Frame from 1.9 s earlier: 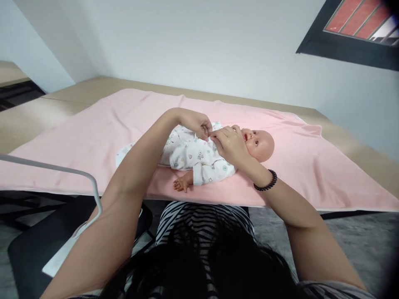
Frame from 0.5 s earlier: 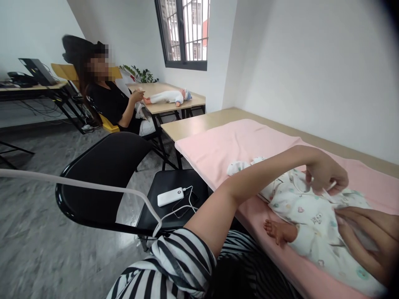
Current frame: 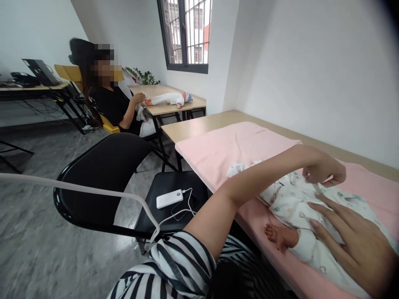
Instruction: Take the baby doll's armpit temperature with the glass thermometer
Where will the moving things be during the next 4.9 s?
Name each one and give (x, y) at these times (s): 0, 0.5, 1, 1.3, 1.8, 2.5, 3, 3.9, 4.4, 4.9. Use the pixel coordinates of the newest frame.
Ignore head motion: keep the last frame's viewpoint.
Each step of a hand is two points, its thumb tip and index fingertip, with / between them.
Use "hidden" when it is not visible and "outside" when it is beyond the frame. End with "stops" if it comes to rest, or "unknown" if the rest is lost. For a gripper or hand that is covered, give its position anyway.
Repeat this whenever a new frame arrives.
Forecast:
left hand: (304, 173)/(323, 184) (314, 188)/(327, 197) (309, 190)/(321, 198) (310, 190)/(318, 196) (317, 197)/(321, 197) (312, 195)/(318, 198) (310, 194)/(311, 195) (325, 192)/(331, 194) (320, 196)/(328, 200) (312, 196)/(324, 199)
right hand: (314, 224)/(307, 206) (319, 227)/(307, 206) (319, 228)/(308, 208) (314, 225)/(307, 203) (314, 225)/(312, 200) (318, 222)/(319, 205) (335, 214)/(330, 205) (329, 204)/(331, 206) stops

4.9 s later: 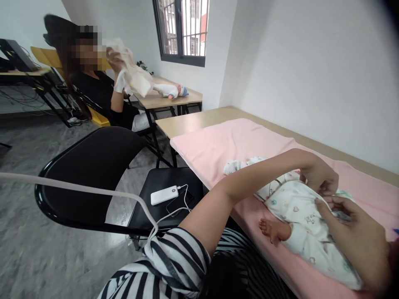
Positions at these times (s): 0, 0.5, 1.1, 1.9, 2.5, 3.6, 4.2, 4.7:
white patterned baby onesie: (301, 208) (299, 206) (299, 206) (296, 206) (297, 206) (299, 204) (301, 199) (301, 199)
right hand: (317, 202)/(321, 203) (316, 201)/(318, 202) (312, 200)/(314, 200) (309, 198)/(312, 201) (316, 198)/(319, 200) (321, 208)/(311, 198) outside outside

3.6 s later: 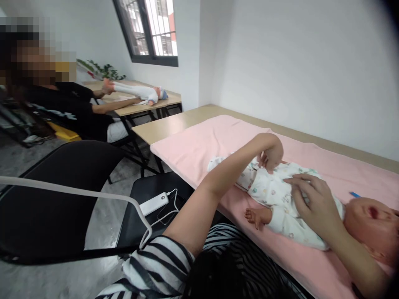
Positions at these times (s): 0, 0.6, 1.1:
left hand: (266, 176)/(265, 169) (281, 287)/(269, 280) (233, 222)/(225, 214)
right hand: (294, 188)/(286, 181) outside outside

